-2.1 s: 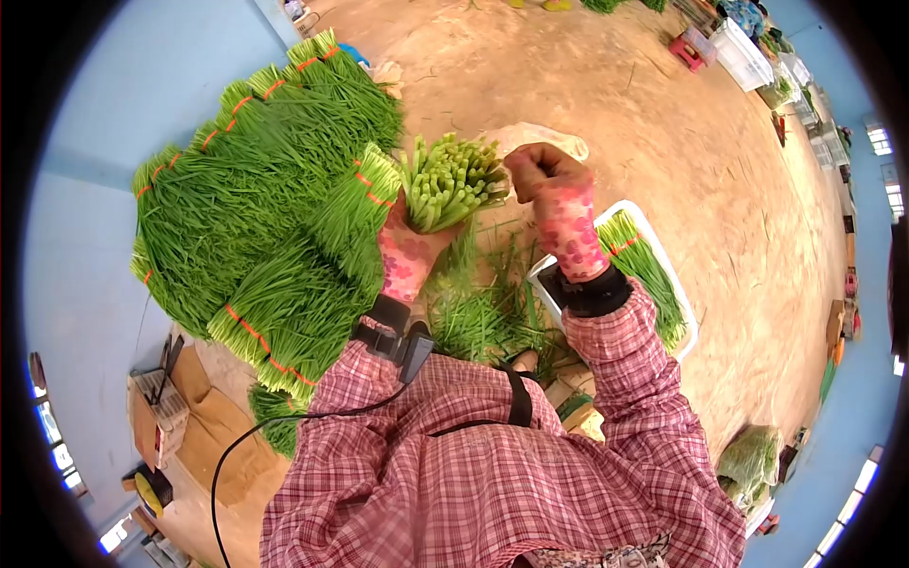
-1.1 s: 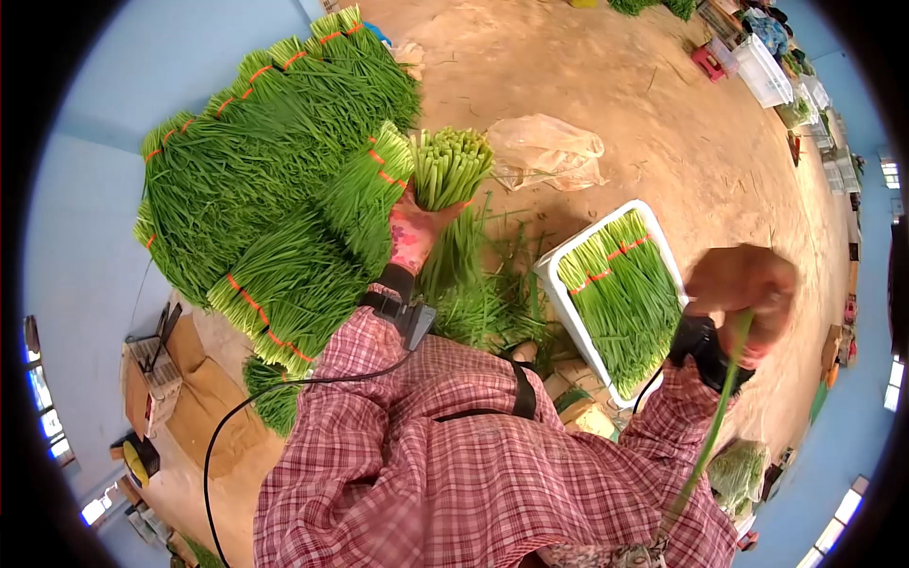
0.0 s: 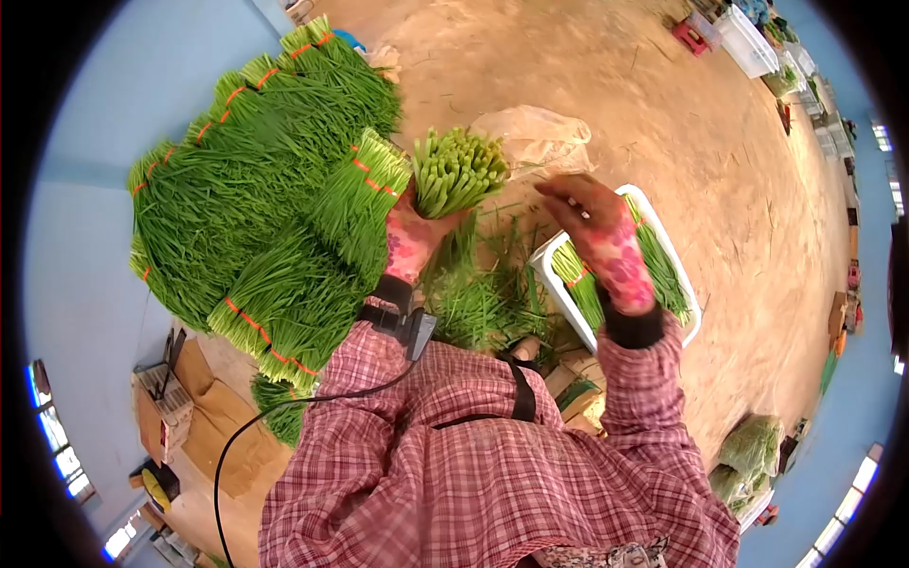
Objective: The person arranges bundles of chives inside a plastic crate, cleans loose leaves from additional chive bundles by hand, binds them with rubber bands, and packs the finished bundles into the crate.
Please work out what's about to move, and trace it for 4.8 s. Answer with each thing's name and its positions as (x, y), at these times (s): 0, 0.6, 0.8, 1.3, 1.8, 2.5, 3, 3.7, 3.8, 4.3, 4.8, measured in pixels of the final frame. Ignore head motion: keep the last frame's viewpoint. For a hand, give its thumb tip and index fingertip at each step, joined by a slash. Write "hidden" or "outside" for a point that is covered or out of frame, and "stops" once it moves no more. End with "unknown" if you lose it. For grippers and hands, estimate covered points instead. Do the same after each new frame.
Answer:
chive bundle with orange band: (456, 187) (484, 195) (481, 195) (500, 237) (539, 280) (609, 312) (645, 274) (609, 248) (604, 250) (602, 244) (606, 255)
left hand: (465, 208)/(430, 176) (495, 219)/(471, 176) (502, 221)/(476, 175) (505, 241)/(499, 198) (579, 242)/(567, 237) (580, 286)/(571, 333) (633, 311)/(627, 285) (541, 286)/(536, 272) (537, 268)/(538, 270) (527, 261)/(528, 268) (549, 260)/(552, 262)
right hand: (553, 203)/(546, 189) (532, 186)/(531, 169) (514, 169)/(520, 157) (612, 163)/(601, 150) (579, 249)/(567, 234) (627, 339)/(654, 302) (626, 330)/(631, 310) (604, 275)/(583, 264) (596, 276)/(581, 269) (596, 271)/(590, 266) (601, 279)/(596, 279)

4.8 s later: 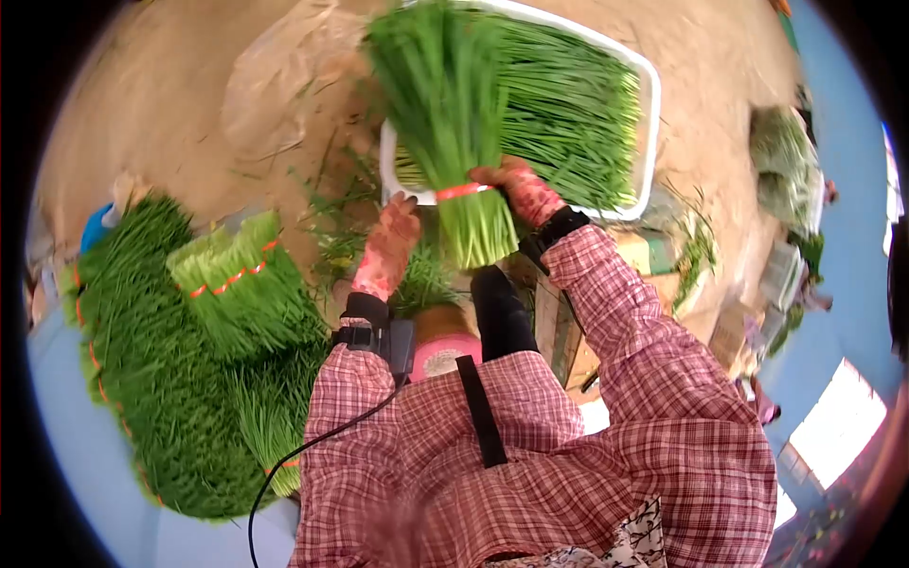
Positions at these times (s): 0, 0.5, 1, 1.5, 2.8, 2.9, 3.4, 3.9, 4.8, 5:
chive bundle with orange band: (452, 131) (438, 238) (558, 63) (556, 38) (557, 67) (557, 68) (578, 61) (555, 63) (547, 56) (542, 57)
left hand: (392, 208)/(403, 195) (446, 271)/(479, 273) (596, 86)/(594, 77) (641, 75)/(630, 35) (546, 70)/(543, 28) (549, 68)/(542, 29) (573, 81)/(581, 35) (539, 70)/(534, 33) (512, 66)/(522, 36) (442, 62)/(443, 29)
right hand: (475, 173)/(470, 173) (519, 302)/(502, 247) (645, 96)/(620, 66) (635, 71)/(621, 55) (618, 90)/(622, 58) (617, 90)/(620, 60) (612, 81)/(613, 48) (613, 85)/(606, 52) stops

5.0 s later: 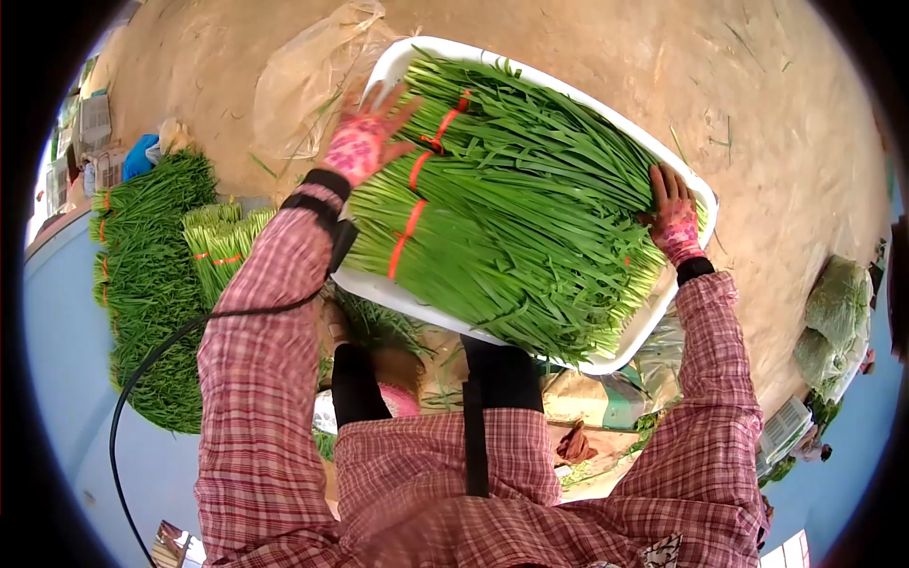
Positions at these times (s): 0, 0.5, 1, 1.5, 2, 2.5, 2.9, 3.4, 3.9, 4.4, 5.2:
chive bundle with orange band: (207, 270) (207, 270) (207, 270) (207, 270) (207, 269) (193, 334) (213, 341) (218, 331) (212, 347) (221, 364) (203, 361)
left hand: (406, 144)/(416, 99) (383, 292)/(375, 256) (274, 324)/(268, 315) (212, 255)/(191, 253) (211, 253)/(194, 250) (201, 350)/(189, 340) (218, 379)/(223, 351) (236, 366)/(235, 345) (237, 384)/(239, 366) (243, 390)/(240, 375) (205, 416)/(200, 387)
right hand: (643, 216)/(653, 167) (502, 130)/(501, 80) (386, 210)/(362, 173) (315, 348)/(306, 337) (310, 350)/(312, 345) (250, 322)/(260, 345) (212, 369)/(219, 344) (184, 351)/(185, 334) (167, 356)/(172, 350) (175, 374)/(180, 370) (216, 383)/(223, 358)

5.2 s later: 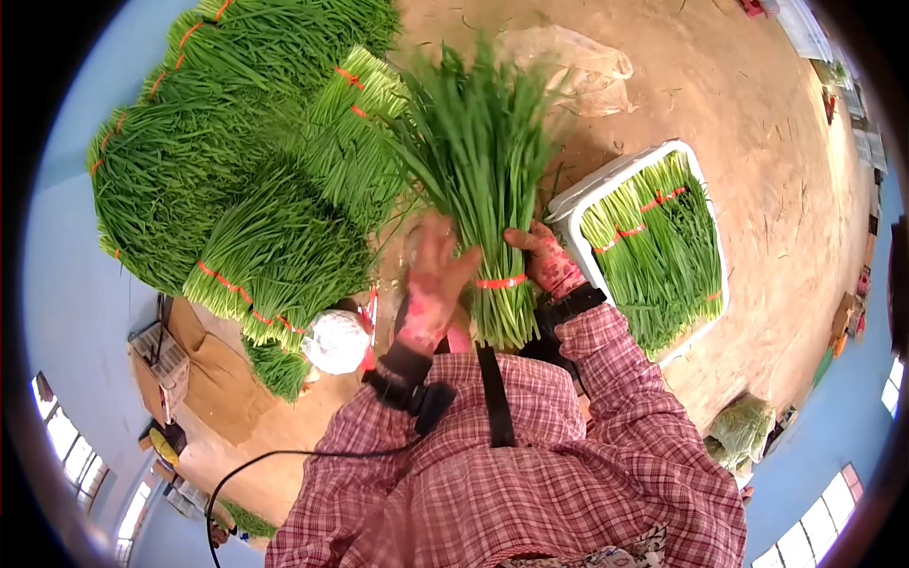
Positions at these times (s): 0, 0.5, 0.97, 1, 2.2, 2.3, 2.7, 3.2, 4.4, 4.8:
chive bundle with orange band: (487, 199) (479, 197) (482, 213) (483, 212) (531, 247) (523, 248) (514, 240) (507, 244) (567, 306) (694, 251)
left hand: (461, 258)/(443, 220) (471, 238)/(472, 218) (473, 233)/(475, 218) (473, 234)/(475, 218) (520, 272)/(505, 250) (516, 274)/(503, 256) (511, 277)/(502, 260) (494, 291)/(487, 270) (484, 221)/(546, 223) (481, 265)/(437, 166)
right hand: (506, 233)/(498, 214) (504, 222)/(499, 211) (538, 190)/(543, 176) (537, 186)/(541, 170) (435, 170)/(448, 163) (435, 157)/(443, 157) (463, 108)/(485, 67) (521, 15)/outside (595, 325)/(608, 243) (652, 327)/(727, 149)

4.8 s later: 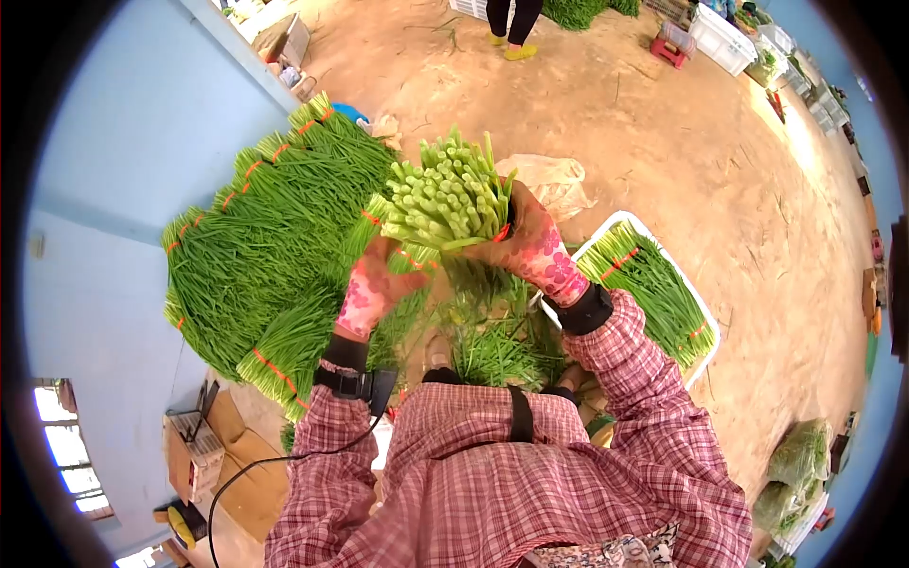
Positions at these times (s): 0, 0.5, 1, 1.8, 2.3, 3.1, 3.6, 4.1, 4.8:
chive bundle with orange band: (454, 213) (463, 281) (480, 298) (469, 277) (449, 289) (433, 281) (448, 254) (450, 257) (457, 282)
single chive stalk: hidden hidden hidden hidden (641, 226) (560, 324) hidden hidden hidden
left hand: (427, 279)/(405, 239) (457, 293)/(444, 230) (466, 306)/(467, 247) (465, 281)/(452, 236) (421, 272)/(427, 252) (417, 267)/(417, 252) (463, 261)/(444, 235) (460, 265)/(446, 240) (421, 267)/(431, 253)
right hand: (461, 249)/(480, 180) (523, 224)/(512, 191) (520, 226)/(517, 224) (504, 237)/(509, 231) (723, 131)/(707, 121) (617, 301)/(587, 264) (463, 232)/(471, 239) (464, 230)/(465, 228) (476, 199)/(476, 204)

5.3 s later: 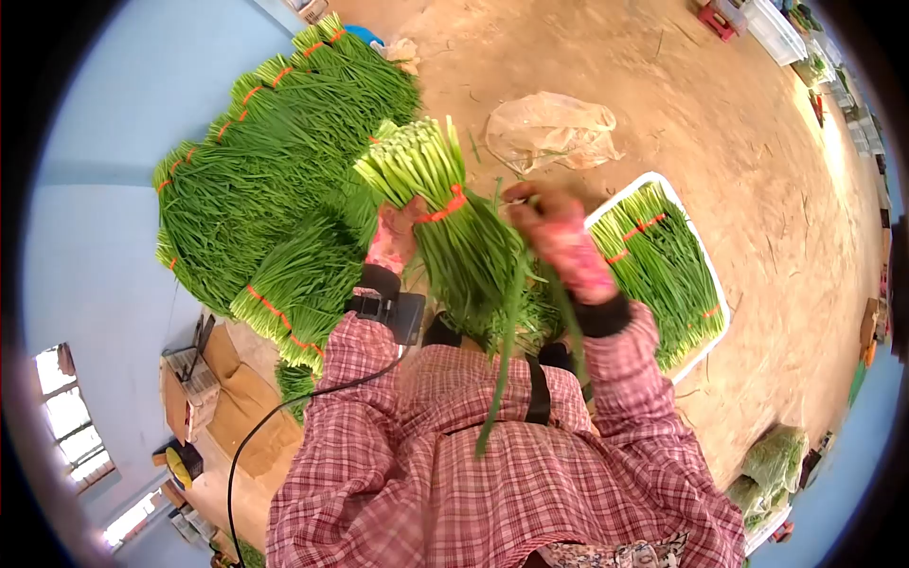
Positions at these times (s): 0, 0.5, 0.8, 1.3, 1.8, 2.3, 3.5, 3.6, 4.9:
chive bundle with orange band: (447, 213) (453, 214) (468, 199) (526, 236) (562, 194) (576, 193) (544, 191) (543, 191) (572, 244)
left hand: (411, 203)/(419, 191) (433, 203)/(433, 209) (480, 197)/(462, 167) (545, 233)/(541, 169) (587, 222)/(563, 168) (596, 220)/(566, 161) (554, 219)/(533, 168) (555, 221)/(536, 170) (597, 217)/(596, 174)
right hand: (511, 208)/(510, 198) (522, 276)/(526, 268) (496, 237)/(521, 185) (576, 210)/(551, 170) (575, 215)/(606, 177) (615, 217)/(628, 198) (615, 210)/(615, 191) (608, 206)/(607, 191) (576, 241)/(573, 206)

